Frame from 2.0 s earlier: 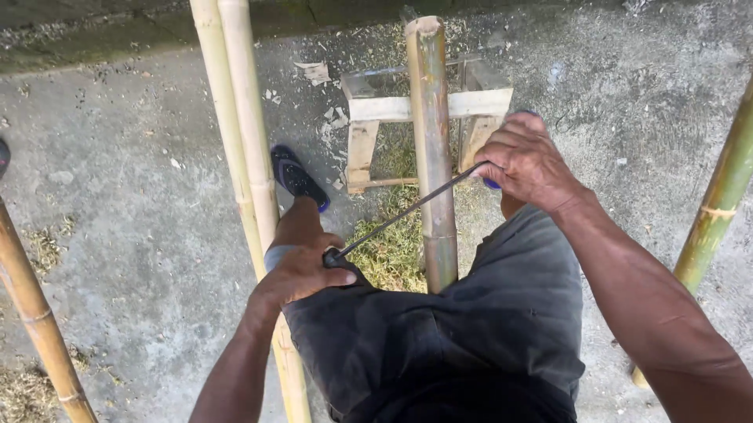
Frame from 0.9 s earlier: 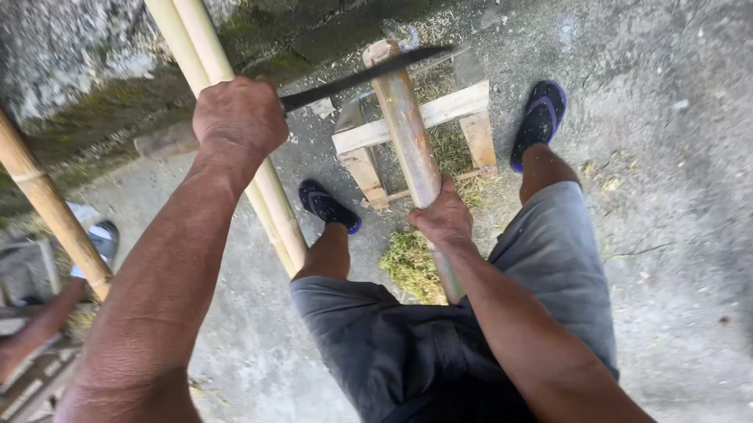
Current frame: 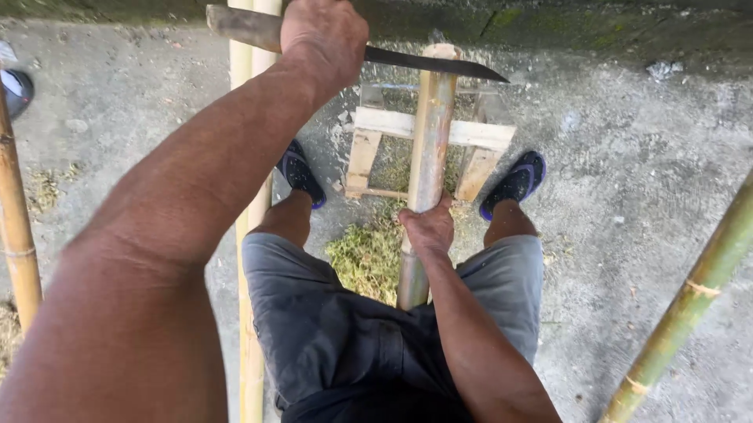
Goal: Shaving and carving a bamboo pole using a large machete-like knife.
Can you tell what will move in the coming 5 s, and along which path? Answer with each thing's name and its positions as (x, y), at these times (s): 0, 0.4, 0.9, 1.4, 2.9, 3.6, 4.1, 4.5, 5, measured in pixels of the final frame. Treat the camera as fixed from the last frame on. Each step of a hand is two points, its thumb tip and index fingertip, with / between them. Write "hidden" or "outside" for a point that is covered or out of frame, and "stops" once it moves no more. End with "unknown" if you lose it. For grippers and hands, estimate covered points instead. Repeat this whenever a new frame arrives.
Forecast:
machete with wooden handle: (367, 54) (365, 55) (346, 36) (402, 118) (414, 108) (427, 74) (430, 86) (427, 87) (440, 76)
left hand: (340, 50)/(333, 36) (338, 54)/(325, 44) (328, 39)/(319, 34) (348, 119)/(347, 114) (351, 109)/(346, 101) (359, 86)/(359, 69) (353, 105)/(347, 95) (361, 97)/(352, 85) (367, 89)/(354, 76)
right hand: (405, 215)/(442, 190) (406, 220)/(444, 193) (408, 221)/(444, 194) (412, 214)/(450, 189) (413, 219)/(442, 199) (410, 221)/(445, 201) (483, 140)/(520, 122) (550, 56)/(539, 62) (561, 45)/(544, 49)

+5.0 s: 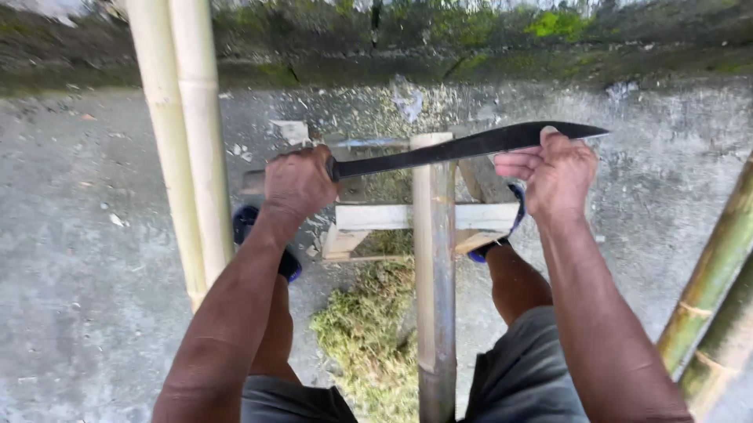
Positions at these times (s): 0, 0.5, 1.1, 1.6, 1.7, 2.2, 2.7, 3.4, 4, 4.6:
machete with wooden handle: (419, 156) (418, 152) (421, 151) (396, 236) (393, 254) (394, 169) (396, 145) (399, 147) (400, 152) (397, 208)
left hand: (337, 174)/(317, 159) (342, 182)/(325, 155) (327, 177)/(321, 154) (334, 283)/(323, 259) (336, 301)/(322, 266) (352, 193)/(331, 197) (366, 161)/(342, 162) (386, 160)/(354, 167) (386, 168)/(355, 174) (385, 223)/(353, 223)
right hand: (546, 120)/(529, 126) (541, 118)/(528, 125) (545, 136)/(526, 142) (517, 209)/(523, 215) (498, 226)/(512, 202) (486, 157)/(489, 152) (480, 137)/(485, 123) (474, 144)/(479, 127) (472, 149)/(476, 135) (469, 204)/(483, 191)

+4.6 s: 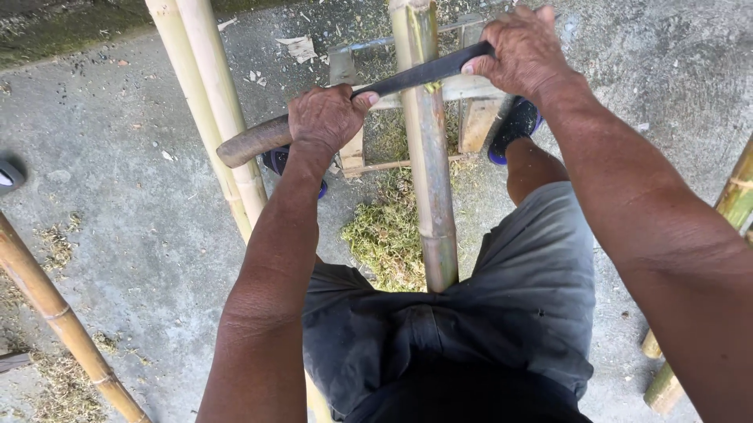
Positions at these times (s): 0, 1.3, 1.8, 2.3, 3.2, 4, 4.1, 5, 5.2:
machete with wooden handle: (391, 85) (401, 179) outside (371, 22) (400, 208) (368, 10) (375, 23) (390, 198) (391, 209)
left hand: (376, 95)/(348, 106) (385, 192)/(360, 196) (355, 7)/(325, 29) (353, 32)/(324, 47) (387, 213)/(360, 221) (356, 25)/(328, 39) (358, 37)/(333, 52) (378, 207)/(352, 215) (380, 213)/(355, 218)
right hand: (470, 74)/(485, 58) (470, 175)/(486, 160) outside (448, 8)/(469, 10) (470, 206)/(483, 188) outside outside (453, 192)/(478, 177) (457, 206)/(479, 188)

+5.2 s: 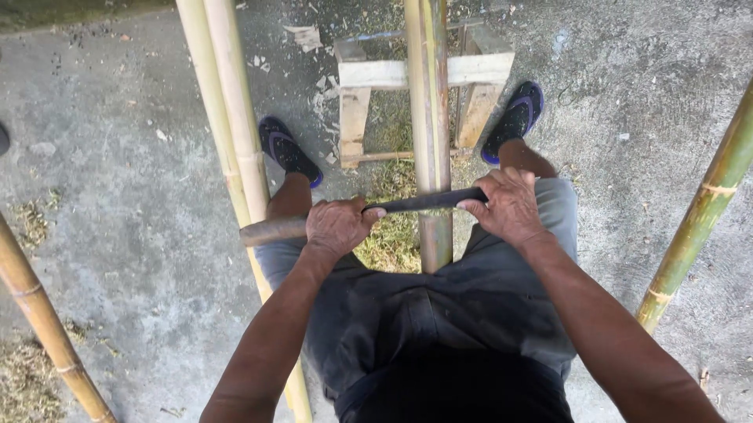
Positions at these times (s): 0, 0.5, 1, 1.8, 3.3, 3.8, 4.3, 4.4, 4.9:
machete with wooden handle: (394, 206) (384, 27) (382, 45) (391, 185) (391, 113) (398, 191) (402, 162) (401, 186) (396, 185)
left hand: (384, 208)/(358, 213) (365, 39)/(336, 54) (363, 57)/(336, 68) (378, 188)/(353, 195) (378, 123)/(353, 137) (388, 201)/(365, 208) (389, 172)/(362, 183) (390, 189)/(364, 198) (388, 198)/(363, 203)
right hand: (457, 204)/(478, 189) (445, 22)/(466, 13) unknown

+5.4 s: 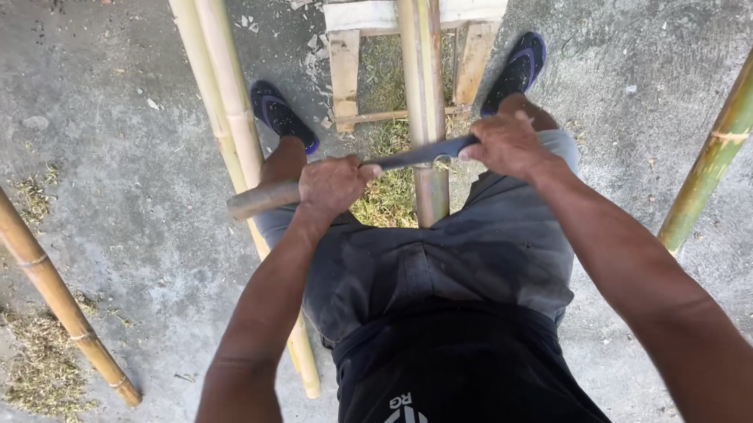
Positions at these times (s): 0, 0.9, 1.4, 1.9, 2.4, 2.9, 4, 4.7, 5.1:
machete with wooden handle: (386, 162) (378, 157) (364, 174) (367, 169) (383, 160) (380, 146) outside outside (371, 59)
left hand: (377, 165)/(356, 170) (368, 171)/(349, 175) (357, 180)/(342, 183) (359, 178)/(341, 177) (371, 179)/(347, 186) (371, 161)/(351, 169) outside (348, 5)/(329, 29) (353, 75)/(334, 92)
right hand: (458, 159)/(476, 144) (454, 158)/(473, 146) (448, 169)/(462, 156) (454, 151)/(466, 141) (451, 146)/(463, 139) (458, 139)/(469, 136) outside outside (440, 32)/(464, 25)

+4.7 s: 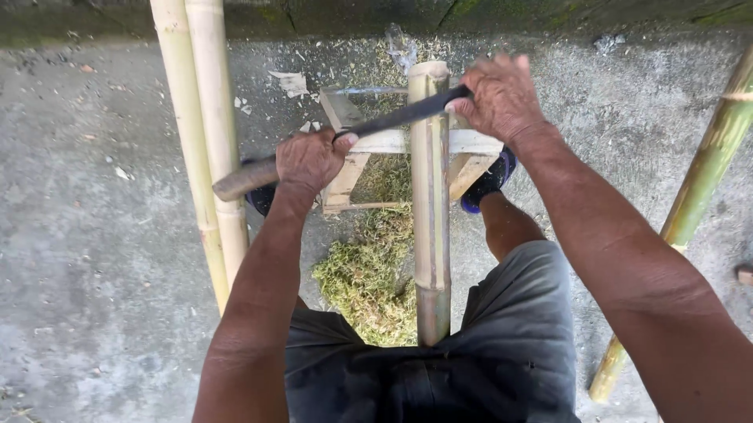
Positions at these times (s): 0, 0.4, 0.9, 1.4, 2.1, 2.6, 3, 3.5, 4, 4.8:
machete with wooden handle: (376, 125) (374, 183) (366, 266) (365, 103) (372, 193) (372, 271) (372, 261) (361, 270) (356, 285) (361, 301)
left hand: (356, 136)/(332, 147) (354, 196)/(331, 205) (353, 268)/(328, 267) (349, 116)/(325, 131) (353, 205)/(330, 209) (357, 277)/(331, 275) (354, 275)/(330, 271) (351, 276)/(328, 274) (349, 289)/(326, 289) (345, 332)/(330, 311)
right hand: (447, 110)/(464, 99) (443, 172)/(462, 163) (440, 266)/(456, 252) (438, 93)/(455, 89) (437, 184)/(456, 175) (444, 272)/(460, 255) (440, 269)/(452, 249) (440, 265)/(452, 253) (441, 283)/(452, 278) (441, 276)/(448, 259)

